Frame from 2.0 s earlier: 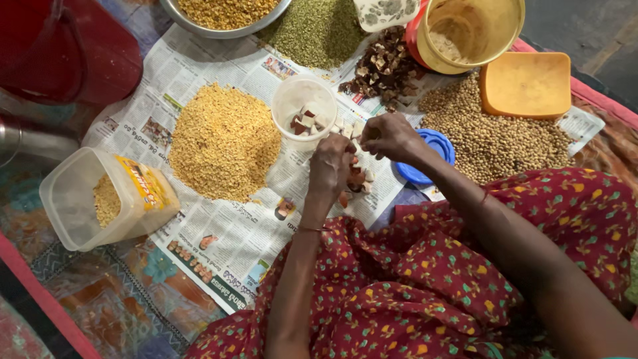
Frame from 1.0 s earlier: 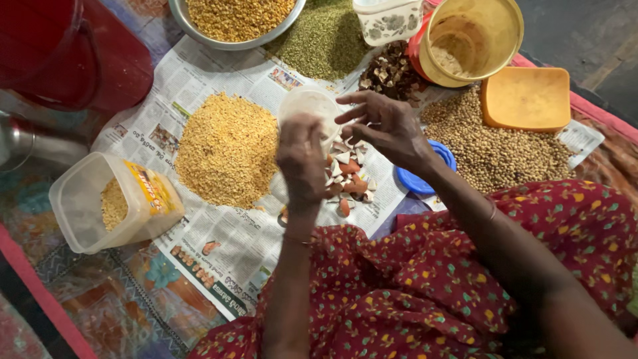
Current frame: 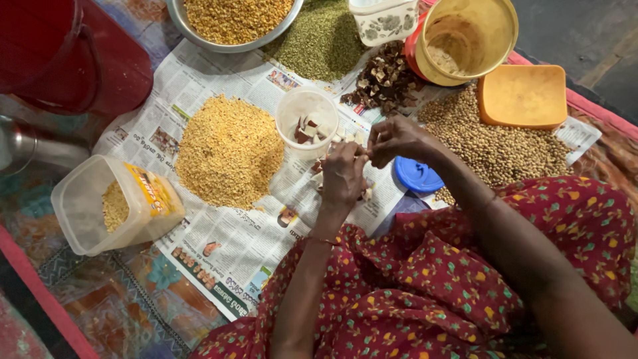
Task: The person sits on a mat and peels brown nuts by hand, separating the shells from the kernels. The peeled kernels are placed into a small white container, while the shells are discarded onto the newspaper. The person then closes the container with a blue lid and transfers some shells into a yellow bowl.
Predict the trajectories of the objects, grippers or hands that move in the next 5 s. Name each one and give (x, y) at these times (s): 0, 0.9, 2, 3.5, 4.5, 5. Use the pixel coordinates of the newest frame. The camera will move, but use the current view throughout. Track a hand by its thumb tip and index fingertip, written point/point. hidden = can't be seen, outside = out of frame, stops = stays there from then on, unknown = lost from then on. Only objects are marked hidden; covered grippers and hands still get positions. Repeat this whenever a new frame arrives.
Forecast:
left hand: (363, 156)/(363, 155) (358, 177)/(361, 163) (302, 126)/(299, 125) (354, 144)/(358, 142) (334, 125)/(333, 124) (363, 149)/(366, 145)
right hand: (369, 150)/(371, 152) (365, 168)/(371, 158) (358, 136)/(349, 132) (363, 140)/(363, 133) (356, 123)/(351, 109) (378, 143)/(390, 139)

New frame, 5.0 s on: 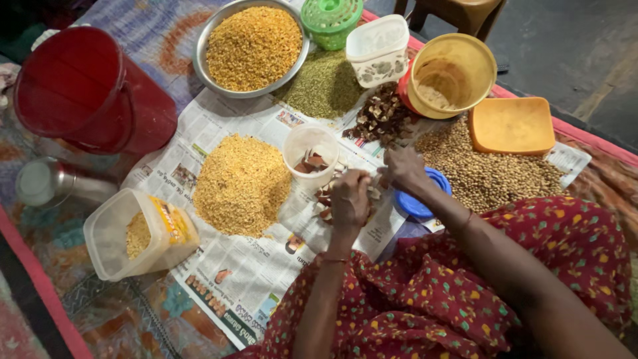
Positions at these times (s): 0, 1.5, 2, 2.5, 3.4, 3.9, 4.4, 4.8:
left hand: (363, 178)/(365, 175) (359, 181)/(358, 176) (353, 165)/(352, 160) (333, 161)/(334, 156) (335, 158)/(334, 154) (358, 175)/(359, 172) (370, 189)/(362, 177) (358, 183)/(360, 175)
right hand: (380, 174)/(391, 170) (374, 174)/(375, 174) (363, 160)/(363, 160) (362, 164)/(363, 168) (348, 152)/(345, 145) (365, 162)/(365, 162) (369, 172)/(374, 176) (367, 171)/(370, 171)

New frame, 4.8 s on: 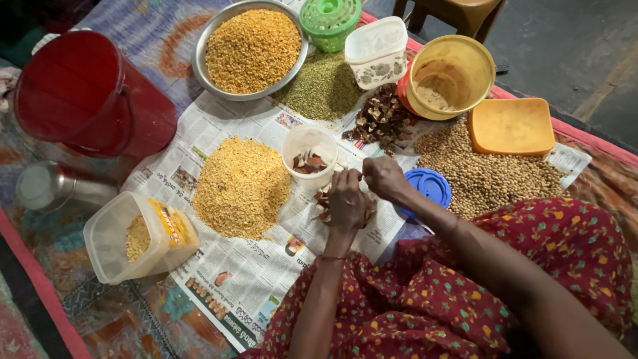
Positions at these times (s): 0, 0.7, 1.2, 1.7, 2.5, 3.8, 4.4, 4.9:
small translucent white container: (310, 156) (310, 156) (310, 156) (310, 156) (313, 156) (296, 158) stops
left hand: (356, 186)/(358, 178) (353, 177)/(356, 171) (378, 198)/(368, 184) (367, 181)/(365, 180) (305, 164)/(302, 161) (330, 167)/(331, 163) (361, 192)/(360, 185) (356, 183)/(359, 179)
right hand: (364, 174)/(367, 175) (367, 176)/(375, 179) (376, 183)/(378, 181) (369, 167)/(372, 170) (349, 163)/(342, 150) (344, 162)/(339, 154) (365, 190)/(367, 184) (360, 179)/(364, 180)

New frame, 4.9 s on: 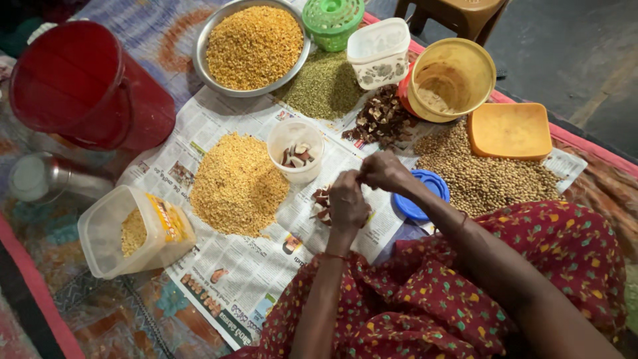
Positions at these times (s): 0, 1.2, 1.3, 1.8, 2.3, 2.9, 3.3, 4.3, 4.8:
left hand: (357, 180)/(360, 176) (344, 177)/(346, 167) (342, 176)/(344, 165) (333, 168)/(335, 162) (342, 206)/(329, 191) (345, 190)/(345, 185) (343, 189)/(344, 184) (348, 183)/(349, 177) (299, 150)/(300, 141)
right hand: (360, 176)/(364, 178) (349, 179)/(352, 172) (348, 174)/(353, 167) (347, 171)/(349, 166) (345, 201)/(336, 186) (354, 181)/(354, 174) (355, 176)/(353, 177) (354, 175)/(358, 170) (342, 148)/(336, 136)

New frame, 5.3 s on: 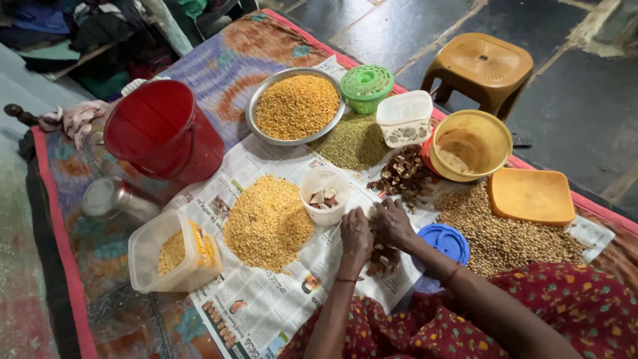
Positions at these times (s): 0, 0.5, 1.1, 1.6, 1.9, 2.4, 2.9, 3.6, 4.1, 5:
left hand: (367, 228)/(360, 210) (367, 218)/(367, 211) (317, 190)/(313, 183) (378, 228)/(380, 221) (379, 227)/(379, 219) (376, 213)/(375, 209) (319, 185)/(316, 183) (358, 241)/(353, 232) (355, 228)/(352, 225) (347, 202)/(345, 199)
right hand: (374, 231)/(374, 207) (371, 216)/(375, 210) (361, 192)/(360, 184) (385, 224)/(387, 221) (383, 221)/(389, 219) (377, 209)/(384, 205) (360, 192)/(357, 187) (361, 232)/(360, 225) (363, 230)/(367, 229) (358, 204)/(356, 198)

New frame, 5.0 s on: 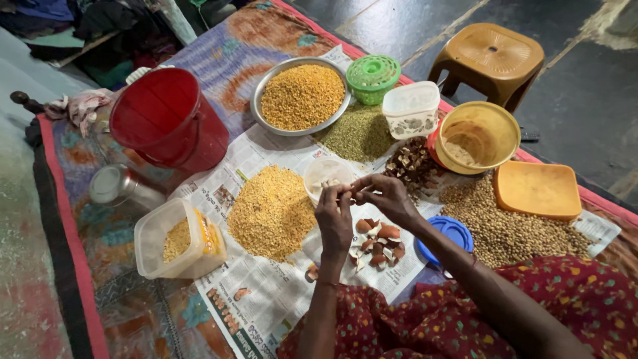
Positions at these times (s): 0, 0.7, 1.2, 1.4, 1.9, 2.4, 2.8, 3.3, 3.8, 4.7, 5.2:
left hand: (347, 192)/(345, 190) (333, 180)/(331, 177) (354, 218)/(354, 213) (355, 231)/(355, 220) (355, 228)/(353, 223) (344, 190)/(343, 185) (355, 203)/(358, 200) (361, 221)/(364, 217) (350, 192)/(350, 188) (375, 224)/(380, 221) (364, 217)/(364, 214)
right hand: (358, 195)/(356, 188) (352, 183)/(345, 173) (367, 207)/(365, 208) (364, 230)/(363, 231) (365, 230)/(363, 227) (358, 189)/(354, 181) (372, 199)/(370, 199) (377, 219)/(376, 216) (363, 186)/(361, 178) (387, 228)/(389, 225) (380, 222)/(375, 218)

